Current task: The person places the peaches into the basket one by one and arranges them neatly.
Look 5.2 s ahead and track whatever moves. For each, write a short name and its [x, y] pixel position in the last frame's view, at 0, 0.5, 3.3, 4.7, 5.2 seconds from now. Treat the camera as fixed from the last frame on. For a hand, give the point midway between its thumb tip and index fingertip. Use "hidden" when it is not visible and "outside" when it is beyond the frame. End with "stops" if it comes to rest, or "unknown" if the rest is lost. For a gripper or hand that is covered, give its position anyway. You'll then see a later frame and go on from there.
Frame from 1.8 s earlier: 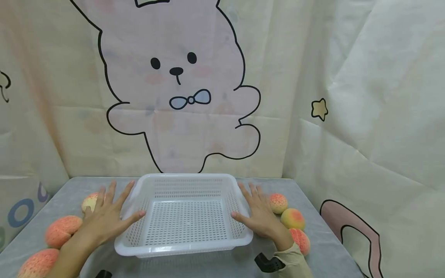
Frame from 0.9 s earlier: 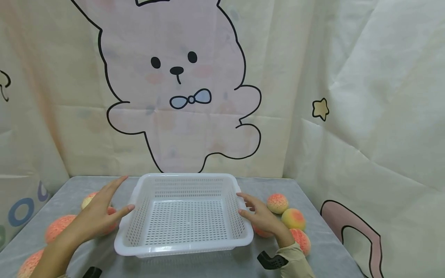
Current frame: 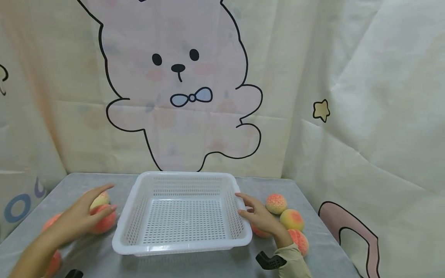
speckled pink and cream peach: [51, 264] [51, 264] [61, 236] [110, 201] [123, 192]
left hand: [116, 196] [99, 209] [66, 223] [109, 194] [122, 187]

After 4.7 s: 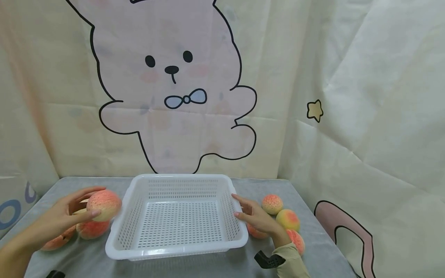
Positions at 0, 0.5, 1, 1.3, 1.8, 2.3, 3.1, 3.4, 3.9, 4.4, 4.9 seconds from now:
speckled pink and cream peach: [104, 205] [117, 196] [131, 192] [137, 189] [145, 187] [152, 189] [152, 194] [150, 195] [152, 202] stops
left hand: [102, 198] [116, 191] [133, 186] [139, 185] [150, 185] [158, 187] [157, 194] [155, 196] [153, 198] [155, 194] [147, 189]

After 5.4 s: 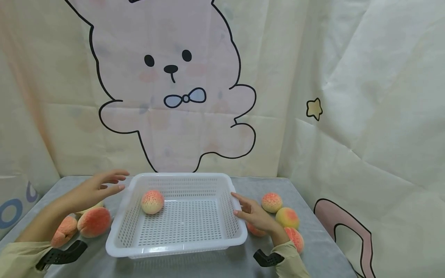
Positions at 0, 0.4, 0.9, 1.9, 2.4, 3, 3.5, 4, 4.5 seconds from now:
coral pink peach: [64, 232] [64, 232] [64, 232] [64, 232] [61, 227] [58, 222] [52, 198] [68, 188] [85, 188]
left hand: [128, 182] [110, 183] [90, 187] [66, 210] unknown

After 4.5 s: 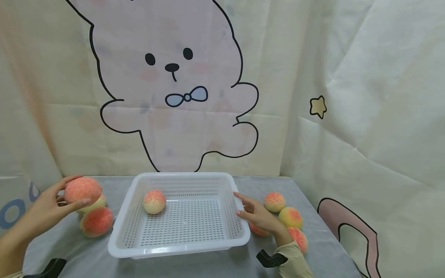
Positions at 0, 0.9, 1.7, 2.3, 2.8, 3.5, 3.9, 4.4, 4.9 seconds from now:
coral pink peach: [83, 192] [126, 187] [143, 198] [145, 203] [145, 204] [145, 208] [145, 212] [147, 220] [160, 230]
left hand: [87, 188] [133, 185] [149, 198] [152, 203] [151, 205] [151, 209] [149, 214] [149, 222] [150, 224]

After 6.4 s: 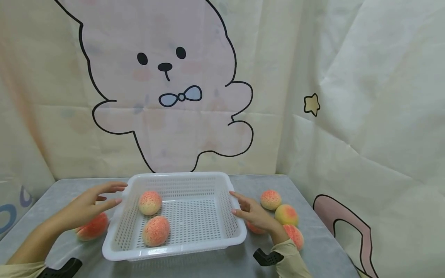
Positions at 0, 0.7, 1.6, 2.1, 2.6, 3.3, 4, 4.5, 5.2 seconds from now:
pale yellow peach with red speckles: [84, 205] [84, 205] [84, 205] [84, 205] [77, 209] [74, 207] [72, 192] [83, 188] [93, 186]
left hand: [126, 195] [103, 190] [85, 190] [83, 195] [74, 201] [72, 199] [71, 186] [83, 182] [95, 183]

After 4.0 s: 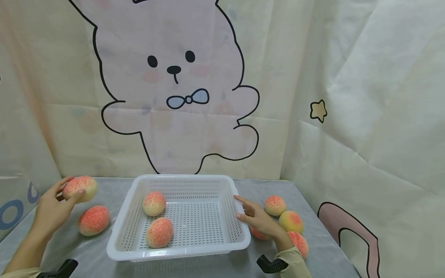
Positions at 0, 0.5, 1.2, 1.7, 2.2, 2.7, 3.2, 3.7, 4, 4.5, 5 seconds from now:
pale yellow peach with red speckles: [80, 189] [91, 186] [100, 185] [106, 183] [125, 182] [141, 184] [151, 190] [161, 191] [168, 197] [169, 204] [170, 205]
left hand: [77, 184] [90, 181] [101, 181] [107, 180] [127, 178] [146, 181] [156, 187] [167, 190] [174, 197] [175, 206] [175, 206]

